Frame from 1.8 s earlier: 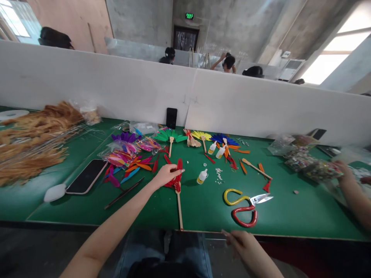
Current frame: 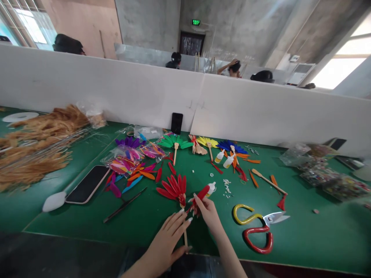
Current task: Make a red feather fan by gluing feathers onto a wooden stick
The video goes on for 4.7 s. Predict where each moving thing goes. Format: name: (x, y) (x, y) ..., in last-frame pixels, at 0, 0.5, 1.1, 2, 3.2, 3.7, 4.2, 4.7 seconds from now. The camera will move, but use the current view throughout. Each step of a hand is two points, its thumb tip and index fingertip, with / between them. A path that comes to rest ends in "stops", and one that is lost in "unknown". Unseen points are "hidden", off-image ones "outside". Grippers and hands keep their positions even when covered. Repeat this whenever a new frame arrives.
small glue bottle: (212, 188) (212, 188) (212, 188) (212, 188) (212, 188) (206, 175) (188, 162) (188, 164)
red feather: (202, 194) (209, 194) (200, 196) (201, 192) (216, 204) (218, 203) (213, 201) (197, 190)
left hand: (186, 247)/(193, 222) (186, 259)/(195, 229) (180, 257)/(190, 232) (173, 234)/(183, 219) (210, 198)/(207, 169) (208, 184)/(207, 176) (191, 169)/(190, 163) (173, 179)/(177, 172)
right hand: (195, 196)/(191, 202) (202, 195)/(196, 200) (193, 198)/(190, 202) (194, 193)/(191, 197) (207, 204)/(204, 208) (210, 203)/(205, 206) (208, 200)/(204, 200) (192, 190)/(191, 189)

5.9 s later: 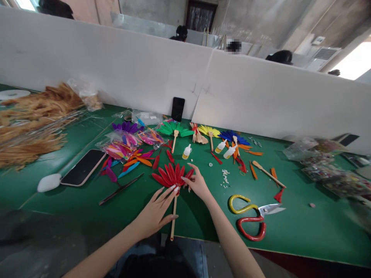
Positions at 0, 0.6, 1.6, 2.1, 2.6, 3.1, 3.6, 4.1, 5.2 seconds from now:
right hand: (183, 177)/(188, 165) (183, 178)/(187, 165) (186, 172)/(188, 165) (201, 170)/(202, 166) (203, 170)/(205, 167) (206, 172)/(207, 168) (207, 172)/(206, 168) (206, 171)/(205, 167) (205, 177)/(205, 170)

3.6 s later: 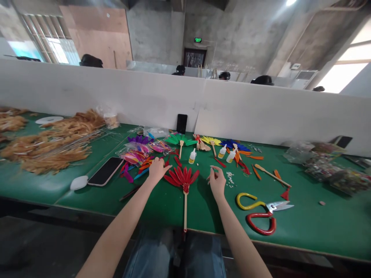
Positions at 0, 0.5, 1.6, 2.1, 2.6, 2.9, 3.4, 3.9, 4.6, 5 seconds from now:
red feather: (166, 164) (167, 164) (167, 156) (179, 164) (180, 158) (177, 158) (178, 157) (186, 160) (209, 182) (210, 180)
left hand: (171, 165)/(165, 165) (168, 166)/(166, 166) (168, 162)/(166, 164) (177, 176)/(178, 176) (186, 153)/(184, 162) (185, 153)/(188, 159) (185, 155)/(188, 162) (191, 166)/(191, 172) (176, 172)/(179, 172) (175, 189)/(179, 183)
right hand: (212, 169)/(211, 168) (211, 169)/(210, 167) (211, 172)/(210, 168) (186, 171)/(184, 174) (185, 171)/(182, 164) (189, 170)/(185, 171) (190, 170)/(188, 175) (183, 173)/(186, 178) (199, 179)/(199, 181) (200, 178)/(197, 182)

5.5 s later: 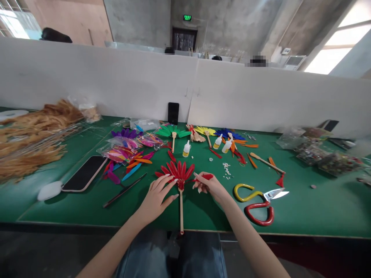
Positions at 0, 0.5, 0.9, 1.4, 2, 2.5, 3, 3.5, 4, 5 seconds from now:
red feather: (206, 177) (199, 172) (199, 172) (199, 178) (200, 176) (198, 174) (197, 174) stops
left hand: (175, 196)/(179, 181) (175, 198)/(179, 181) (176, 199)/(179, 181) (174, 194)/(177, 180) (170, 204)/(177, 191) (177, 205)/(179, 183) (183, 208)/(182, 180) (183, 209)/(183, 181) (184, 211)/(185, 183) unknown
right hand: (197, 174)/(198, 182) (194, 168)/(195, 181) (193, 169)/(193, 178) (198, 171)/(196, 176) (195, 172)/(196, 173) (193, 173)/(192, 171) (191, 172)/(192, 162) stops

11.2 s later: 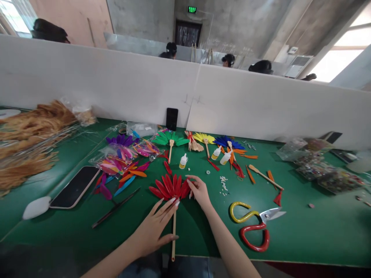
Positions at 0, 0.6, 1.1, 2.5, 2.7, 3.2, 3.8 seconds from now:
left hand: (175, 235)/(180, 206) (171, 226)/(175, 199) (170, 226)/(173, 201) (151, 188)/(175, 178) (150, 190)/(172, 181) (158, 195)/(173, 183) (156, 192)/(174, 182)
right hand: (188, 180)/(187, 177) (188, 180)/(187, 177) (193, 178)/(193, 175) (177, 186)/(180, 198) (174, 186)/(179, 198) stops

